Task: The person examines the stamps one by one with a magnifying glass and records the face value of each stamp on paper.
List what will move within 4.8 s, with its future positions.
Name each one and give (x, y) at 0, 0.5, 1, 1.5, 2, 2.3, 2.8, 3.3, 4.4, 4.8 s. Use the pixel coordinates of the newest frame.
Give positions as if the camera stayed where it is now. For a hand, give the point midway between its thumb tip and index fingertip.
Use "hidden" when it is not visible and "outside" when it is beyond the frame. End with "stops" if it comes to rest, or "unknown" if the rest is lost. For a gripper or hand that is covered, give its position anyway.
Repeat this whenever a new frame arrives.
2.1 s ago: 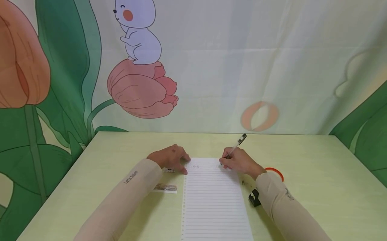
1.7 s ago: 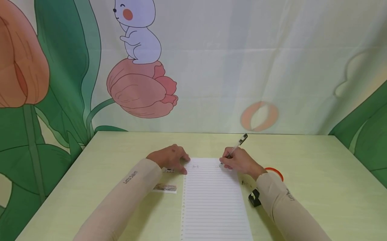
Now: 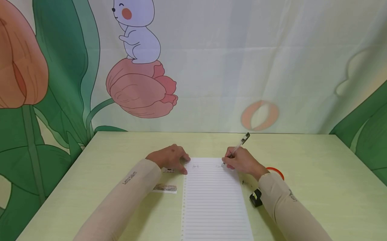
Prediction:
black and clear pen: (236, 149) (236, 148) (238, 146) (240, 149) (249, 159) (260, 168) (266, 190) (268, 205) (254, 198) (254, 198)
orange magnifying glass: (275, 174) (275, 174) (275, 174) (275, 174) (275, 174) (275, 174) (275, 174) (275, 174) (275, 174) (286, 194)
left hand: (188, 163) (188, 163) (188, 163) (189, 163) (189, 159) (188, 159) (183, 161) (176, 166) (149, 175) (142, 176)
right hand: (222, 158) (223, 157) (223, 156) (228, 161) (238, 167) (243, 171) (248, 184) (251, 192) (273, 188) (274, 193)

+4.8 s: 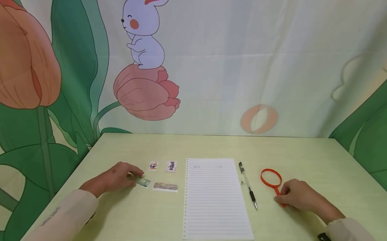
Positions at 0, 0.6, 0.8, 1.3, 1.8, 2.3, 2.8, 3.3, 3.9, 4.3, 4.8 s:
orange magnifying glass: (273, 183) (269, 178) (265, 174) (244, 170) (217, 169) (202, 172) (191, 175) (181, 176) (167, 178) (160, 179) (151, 181)
right hand: (272, 193) (271, 189) (267, 186) (251, 182) (231, 181) (219, 181) (210, 181) (201, 180) (188, 181) (182, 181) (174, 181)

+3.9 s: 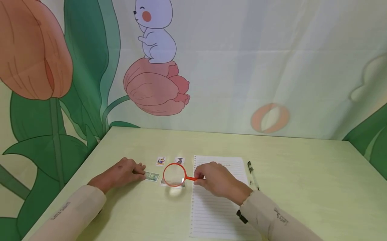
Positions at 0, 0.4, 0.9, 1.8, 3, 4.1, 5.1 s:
orange magnifying glass: (180, 176) (173, 176) (164, 178) (158, 179) (161, 179) (196, 173) (230, 172)
right hand: (196, 179) (190, 178) (182, 178) (177, 178) (180, 178) (211, 178) (243, 180)

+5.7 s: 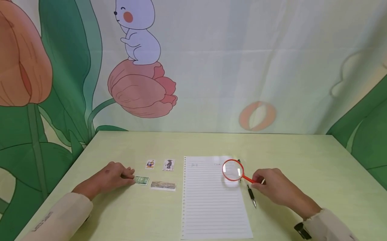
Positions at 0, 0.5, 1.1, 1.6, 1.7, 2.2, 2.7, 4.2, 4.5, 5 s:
black and clear pen: (247, 183) (247, 183) (247, 183) (247, 183) (247, 183) (247, 183) (247, 183) (226, 157) (219, 151) (206, 145)
orange magnifying glass: (238, 173) (251, 173) (264, 176) stops
right hand: (247, 181) (259, 183) (269, 186) (269, 188) (269, 188) (265, 185) (255, 187) (224, 168) (215, 164) (200, 158)

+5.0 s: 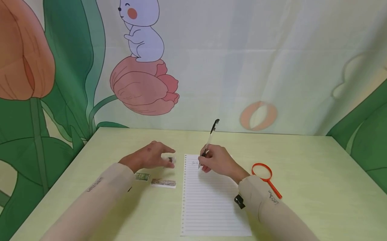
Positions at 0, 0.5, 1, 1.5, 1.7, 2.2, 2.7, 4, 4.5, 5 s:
black and clear pen: (208, 143) (204, 144) (205, 146) (205, 151) stops
left hand: (177, 156) (182, 160) (187, 164) stops
right hand: (200, 156) (193, 157) (193, 158) (195, 160) stops

